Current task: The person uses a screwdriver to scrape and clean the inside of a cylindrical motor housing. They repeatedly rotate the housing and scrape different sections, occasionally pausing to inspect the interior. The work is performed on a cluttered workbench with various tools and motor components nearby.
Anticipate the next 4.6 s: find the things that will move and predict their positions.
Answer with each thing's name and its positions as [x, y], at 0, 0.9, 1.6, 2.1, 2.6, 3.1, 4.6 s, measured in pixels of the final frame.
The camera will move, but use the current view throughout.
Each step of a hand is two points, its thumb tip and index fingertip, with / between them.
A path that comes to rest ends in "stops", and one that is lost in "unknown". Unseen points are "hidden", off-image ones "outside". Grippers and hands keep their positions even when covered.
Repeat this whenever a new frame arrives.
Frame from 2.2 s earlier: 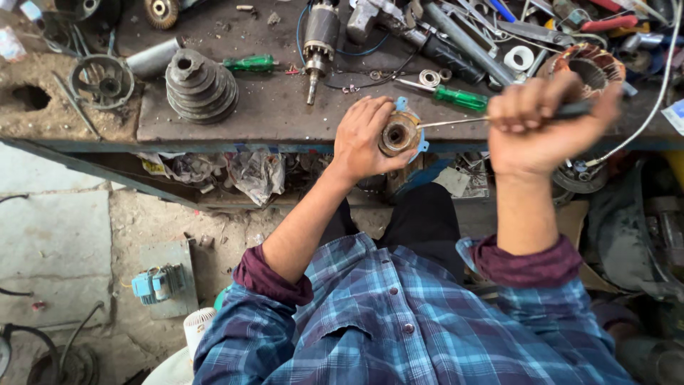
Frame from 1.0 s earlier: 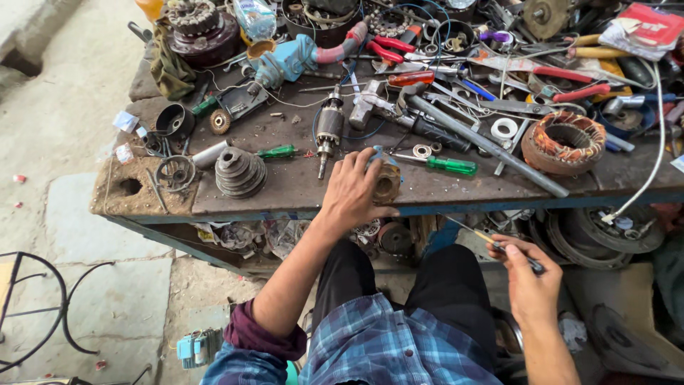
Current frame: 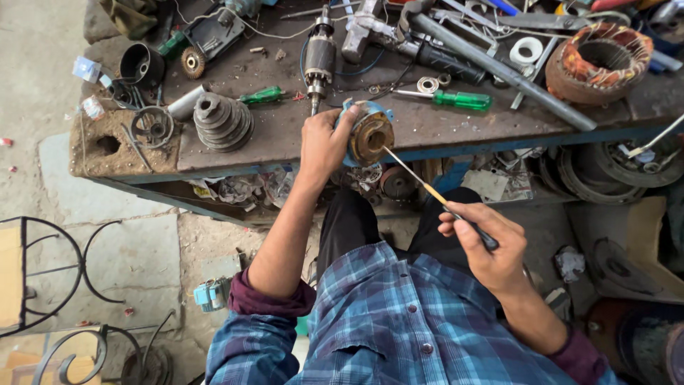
blue and rusty round motor housing: [368, 134] [354, 139] [359, 148] [358, 145] [358, 142] [357, 136] [374, 135]
black-handled screwdriver with yellow collar: [439, 198] [416, 168] [413, 180] [405, 183] [378, 203] [399, 178] [391, 120]
left hand: [354, 108]/[350, 116] [328, 110]/[334, 128] [341, 112]/[338, 134] [338, 109]/[339, 131] [338, 108]/[337, 133] [329, 104]/[332, 130] [347, 105]/[347, 127]
right hand: [460, 221]/[451, 205] [435, 178]/[423, 169] [423, 197]/[416, 181] [416, 205]/[404, 186] [384, 231]/[374, 210] [411, 197]/[400, 182] [374, 88]/[380, 129]

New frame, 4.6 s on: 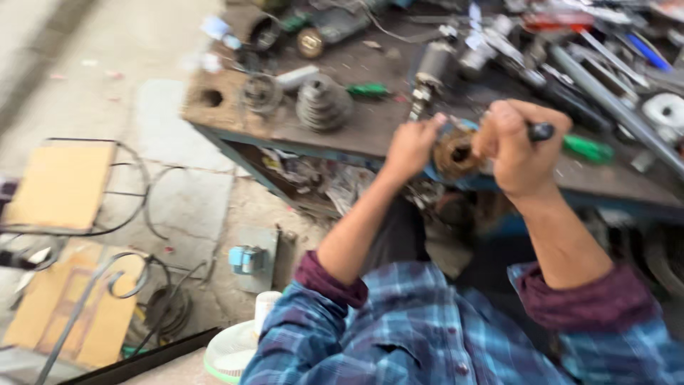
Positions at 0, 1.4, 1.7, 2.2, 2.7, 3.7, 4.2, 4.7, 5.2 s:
blue and rusty round motor housing: [456, 153] [454, 161] [451, 160] [453, 165] [468, 157] [479, 154] [475, 157] [478, 157] [481, 153]
black-handled screwdriver with yellow collar: [507, 141] [478, 83] [480, 93] [528, 137] [561, 195] [602, 192] [557, 164] [570, 128] [540, 96]
left hand: [440, 117]/[429, 138] [437, 125]/[428, 147] [438, 121]/[429, 142] [446, 125]/[435, 145] [461, 118]/[437, 141] [473, 172]/[471, 121] [471, 182]/[476, 130] [470, 180]/[479, 128] [477, 174]/[480, 123]
right hand: [504, 105]/[488, 147] [456, 45]/[469, 66] [466, 39]/[481, 78] [560, 82]/[554, 127] [582, 178]/[551, 197] outside/[622, 201] [628, 167]/[575, 167] [639, 77]/[606, 109] [580, 27]/[574, 54]

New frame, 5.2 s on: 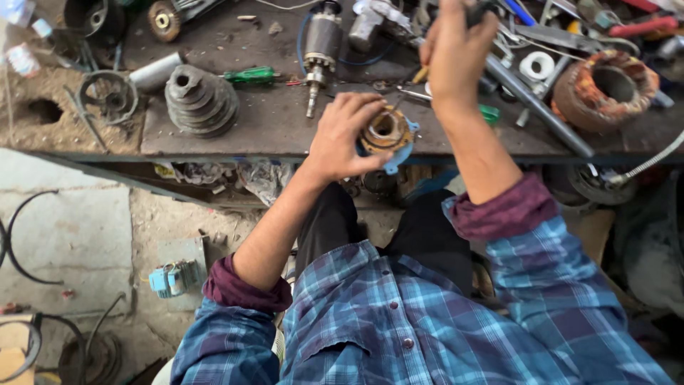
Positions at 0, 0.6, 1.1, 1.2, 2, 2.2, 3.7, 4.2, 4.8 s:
blue and rusty round motor housing: [387, 133] [378, 137] [378, 137] [378, 137] [378, 137] [378, 137] [378, 137] [381, 124] [409, 117]
large green-handled screwdriver: [481, 111] [481, 111] [541, 67] [639, 73] outside [559, 85] hidden hidden hidden
left hand: [387, 154]/[381, 101] [450, 69]/[438, 58] [455, 64]/[440, 75] [451, 64]/[440, 71] [449, 71]/[429, 78] [446, 71]/[427, 77] [447, 54]/[443, 52] [415, 128]/[370, 93] [436, 143]/[399, 93]
right hand: outside/[455, 18] [446, 83]/[459, 80] [548, 62]/[535, 73] [649, 74]/[611, 67] [672, 104]/[650, 90] [554, 103]/[551, 102] unknown

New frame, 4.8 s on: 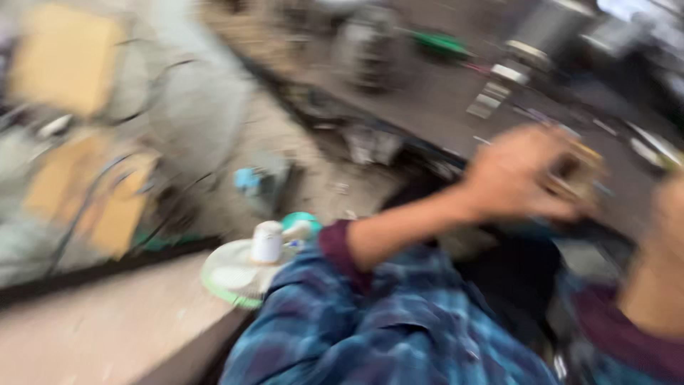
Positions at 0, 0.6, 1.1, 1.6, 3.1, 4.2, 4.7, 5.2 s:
blue and rusty round motor housing: [573, 176] [574, 182] [580, 190] [582, 202] [569, 201] [571, 203] [571, 202] [569, 198]
black-handled screwdriver with yellow collar: hidden [654, 144] [619, 112] [628, 115] [652, 158] [529, 264] [559, 276] [640, 256]
left hand: [579, 210]/[567, 133] [564, 205]/[561, 143] [570, 203]/[567, 142] [563, 214]/[579, 151] [546, 218]/[574, 162] [553, 218]/[575, 156] [552, 216]/[573, 154] [547, 216]/[568, 155]
right hand: outside/[665, 105] outside outside/[678, 81] outside outside [474, 305]/[493, 300] [526, 326]/[541, 316] outside

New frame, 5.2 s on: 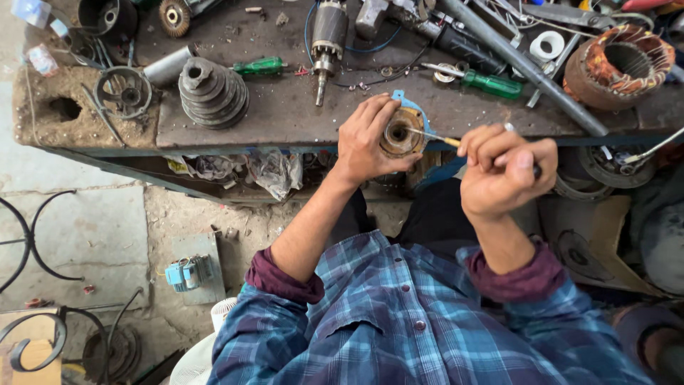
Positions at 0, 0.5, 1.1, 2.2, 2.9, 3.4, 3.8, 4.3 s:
black-handled screwdriver with yellow collar: [464, 145] [460, 112] [442, 85] [441, 78] [420, 54] [450, 105] [458, 149] [466, 136]
right hand: [524, 157]/[512, 158] [526, 68]/[509, 90] [483, 9]/[475, 47] [449, 14]/[454, 47] outside/[424, 19] [475, 74]/[475, 82] [507, 171]/[501, 156] [525, 132]/[520, 135]

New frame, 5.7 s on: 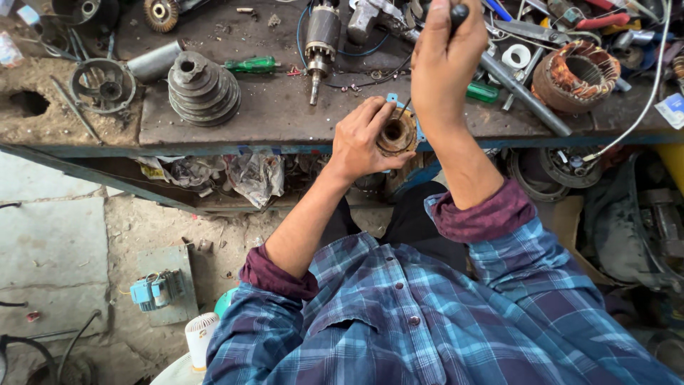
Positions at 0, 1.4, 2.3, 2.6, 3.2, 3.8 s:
black-handled screwdriver with yellow collar: [429, 68] [451, 102] [428, 70] [426, 66] [449, 88] [433, 70]
right hand: outside/[437, 20] [513, 51]/[493, 75] [445, 0]/outside [447, 1]/outside [506, 35]/[488, 56] [460, 5]/[455, 17]

